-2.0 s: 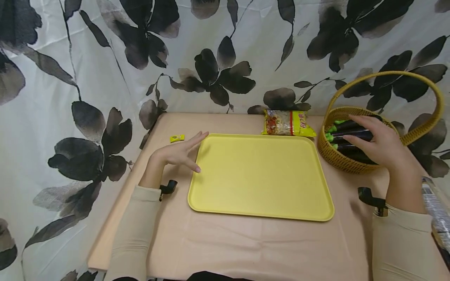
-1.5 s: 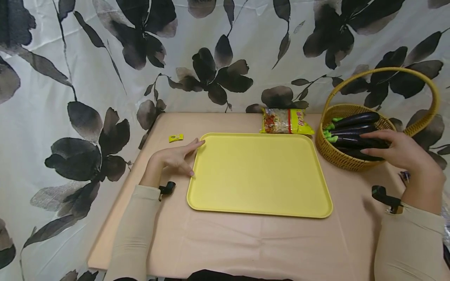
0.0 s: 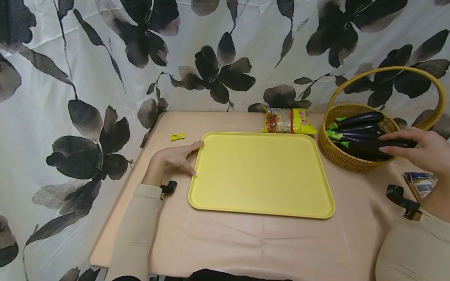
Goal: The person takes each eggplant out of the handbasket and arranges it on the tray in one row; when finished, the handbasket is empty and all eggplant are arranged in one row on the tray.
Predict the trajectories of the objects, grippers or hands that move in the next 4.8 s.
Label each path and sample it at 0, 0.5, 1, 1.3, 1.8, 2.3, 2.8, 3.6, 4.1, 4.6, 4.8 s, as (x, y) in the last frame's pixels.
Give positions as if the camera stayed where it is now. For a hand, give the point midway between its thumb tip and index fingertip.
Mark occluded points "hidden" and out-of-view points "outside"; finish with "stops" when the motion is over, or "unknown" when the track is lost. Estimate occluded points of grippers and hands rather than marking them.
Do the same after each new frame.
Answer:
dark purple eggplant with green stem: (378, 146) (338, 125) (301, 137) (282, 145) (261, 155) (250, 158) (246, 163) (224, 161) (220, 163) stops
right hand: (385, 142) (342, 128) (301, 135) (283, 144) (259, 155) (249, 164) (238, 164) (215, 159) (211, 160) (208, 159) (211, 156)

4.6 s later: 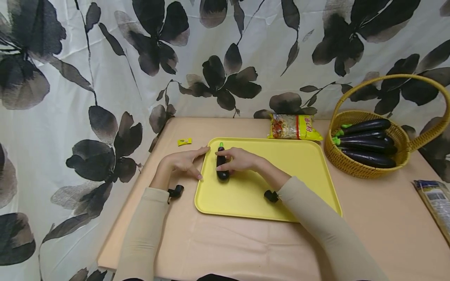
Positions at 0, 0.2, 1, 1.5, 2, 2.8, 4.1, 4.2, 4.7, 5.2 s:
dark purple eggplant with green stem: (222, 164) (224, 164) (236, 169) stops
right hand: (214, 161) (218, 159) (260, 139) (288, 132) (315, 123) (347, 124) (355, 140) (355, 140) (356, 141) (364, 132)

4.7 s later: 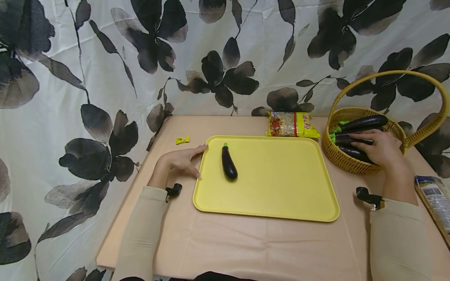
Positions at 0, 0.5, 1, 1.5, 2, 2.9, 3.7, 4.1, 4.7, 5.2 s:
dark purple eggplant with green stem: (357, 140) (357, 130) (347, 126) (322, 131) (295, 137) (263, 154) (249, 164) (242, 166) (232, 166) (227, 165)
right hand: (354, 137) (361, 128) (346, 125) (318, 128) (293, 137) (260, 152) (244, 158) (238, 160) (228, 161) (226, 160)

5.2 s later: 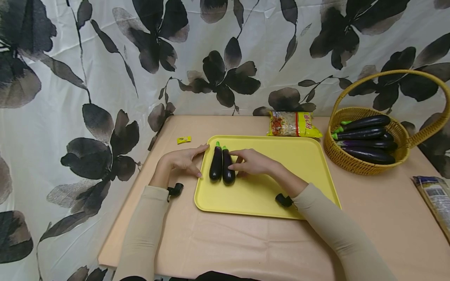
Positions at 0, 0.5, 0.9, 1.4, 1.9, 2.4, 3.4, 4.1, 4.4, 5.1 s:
right hand: (227, 161) (240, 155) (271, 140) (290, 134) (297, 132) (316, 125) (358, 134) (357, 146) (357, 148) (358, 152)

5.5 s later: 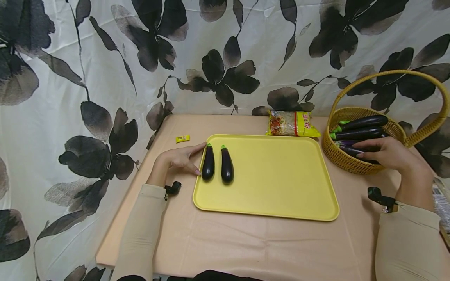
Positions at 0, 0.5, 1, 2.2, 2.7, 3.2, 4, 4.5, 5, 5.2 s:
dark purple eggplant with green stem: (364, 155) (361, 141) (354, 134) (300, 141) (281, 154) (270, 164) (254, 164) (242, 164) (236, 163) (234, 164)
right hand: (357, 151) (363, 138) (353, 131) (297, 138) (277, 152) (264, 162) (248, 164) (239, 163) (234, 165) (233, 165)

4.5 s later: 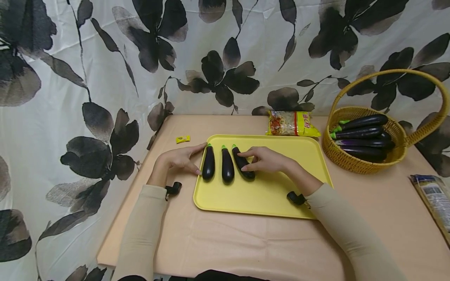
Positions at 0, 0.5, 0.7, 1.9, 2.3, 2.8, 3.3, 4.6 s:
right hand: (239, 163) (235, 165) (233, 165) (238, 162) (264, 147) (299, 128) (326, 118) (353, 118)

